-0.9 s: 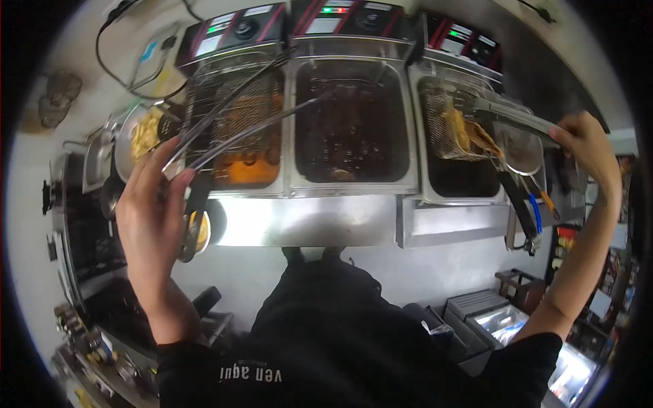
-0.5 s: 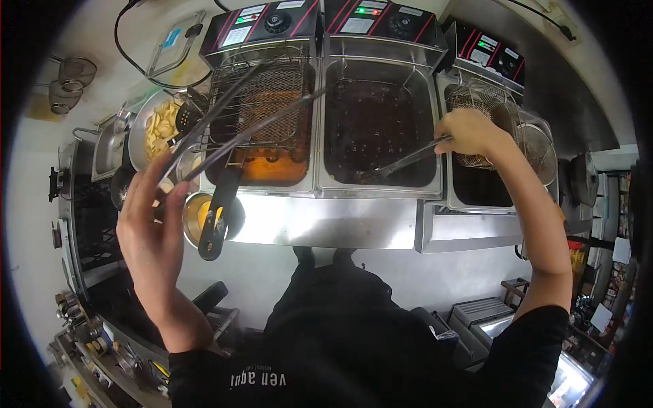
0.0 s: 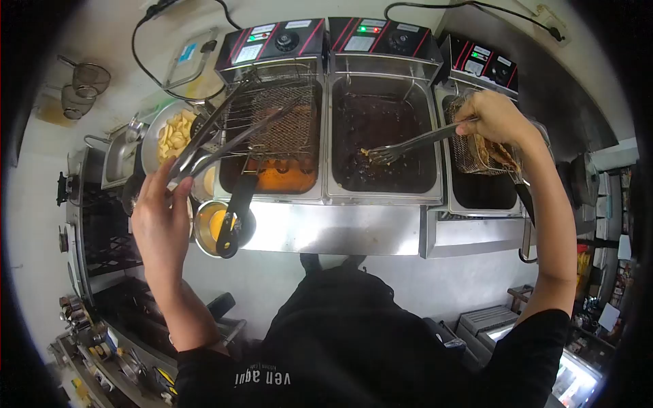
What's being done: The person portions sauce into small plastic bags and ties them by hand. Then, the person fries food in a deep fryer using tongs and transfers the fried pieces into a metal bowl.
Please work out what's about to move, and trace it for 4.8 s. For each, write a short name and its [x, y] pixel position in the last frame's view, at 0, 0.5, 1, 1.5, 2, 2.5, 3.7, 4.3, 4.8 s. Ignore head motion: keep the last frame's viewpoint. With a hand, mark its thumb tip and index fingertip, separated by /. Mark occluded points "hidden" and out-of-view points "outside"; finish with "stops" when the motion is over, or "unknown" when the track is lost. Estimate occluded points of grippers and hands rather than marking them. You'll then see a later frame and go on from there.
long metal tongs: [222, 135] [226, 121] [246, 127] [236, 121] [216, 105] [217, 141] hidden hidden hidden
shorter slotted metal tongs: [418, 142] [532, 124] [538, 146] [440, 119] [397, 154] [429, 142] [584, 182] [553, 130] [498, 102]
left hand: [185, 180]/[172, 159] [192, 167]/[179, 154] [205, 180]/[193, 166] [200, 195]/[185, 181] [174, 177]/[165, 159] [207, 189]/[188, 165] [564, 249]/[558, 238] [361, 317]/[367, 303] [118, 184]/[115, 189]
right hand: [464, 132]/[463, 121] [566, 138]/[569, 132] [571, 159]/[575, 154] [469, 121]/[473, 118] [429, 161]/[430, 159] [479, 162]/[488, 153] [561, 209]/[559, 201] [554, 166]/[558, 162] [546, 145]/[559, 168]

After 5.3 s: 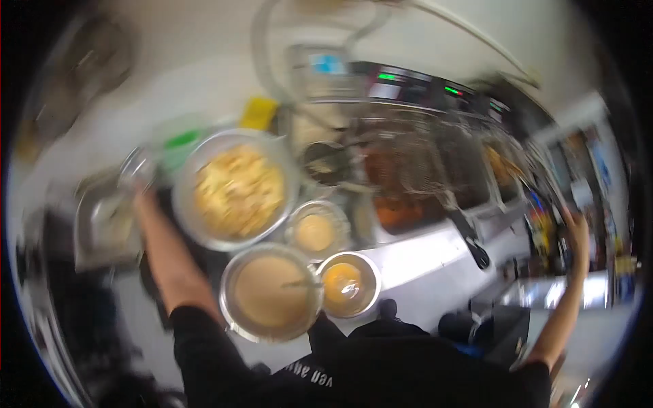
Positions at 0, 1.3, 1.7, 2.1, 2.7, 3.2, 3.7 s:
shorter slotted metal tongs: [551, 184] [526, 167] [531, 167] [537, 167] [579, 173] [581, 186] [556, 168]
small stainless steel bowl: [138, 167] [524, 237] [525, 214] [516, 190] [524, 156] [530, 157] [516, 155]
long golden battered fried piece: [497, 163] [497, 163] [497, 163] [502, 159] [542, 146] [542, 164] [489, 147]
left hand: [149, 184]/[145, 173] [550, 295]/[534, 269] [522, 237]/[517, 218] [516, 208]/[506, 188] [526, 164]/[513, 147] [530, 168]/[521, 155] [519, 171]/[507, 155]
right hand: [563, 210]/[564, 225] [533, 166]/[535, 161] [532, 174]/[536, 167] [542, 164]/[542, 163] [588, 182]/[587, 182] [584, 201]/[584, 200] [565, 179]/[567, 177]

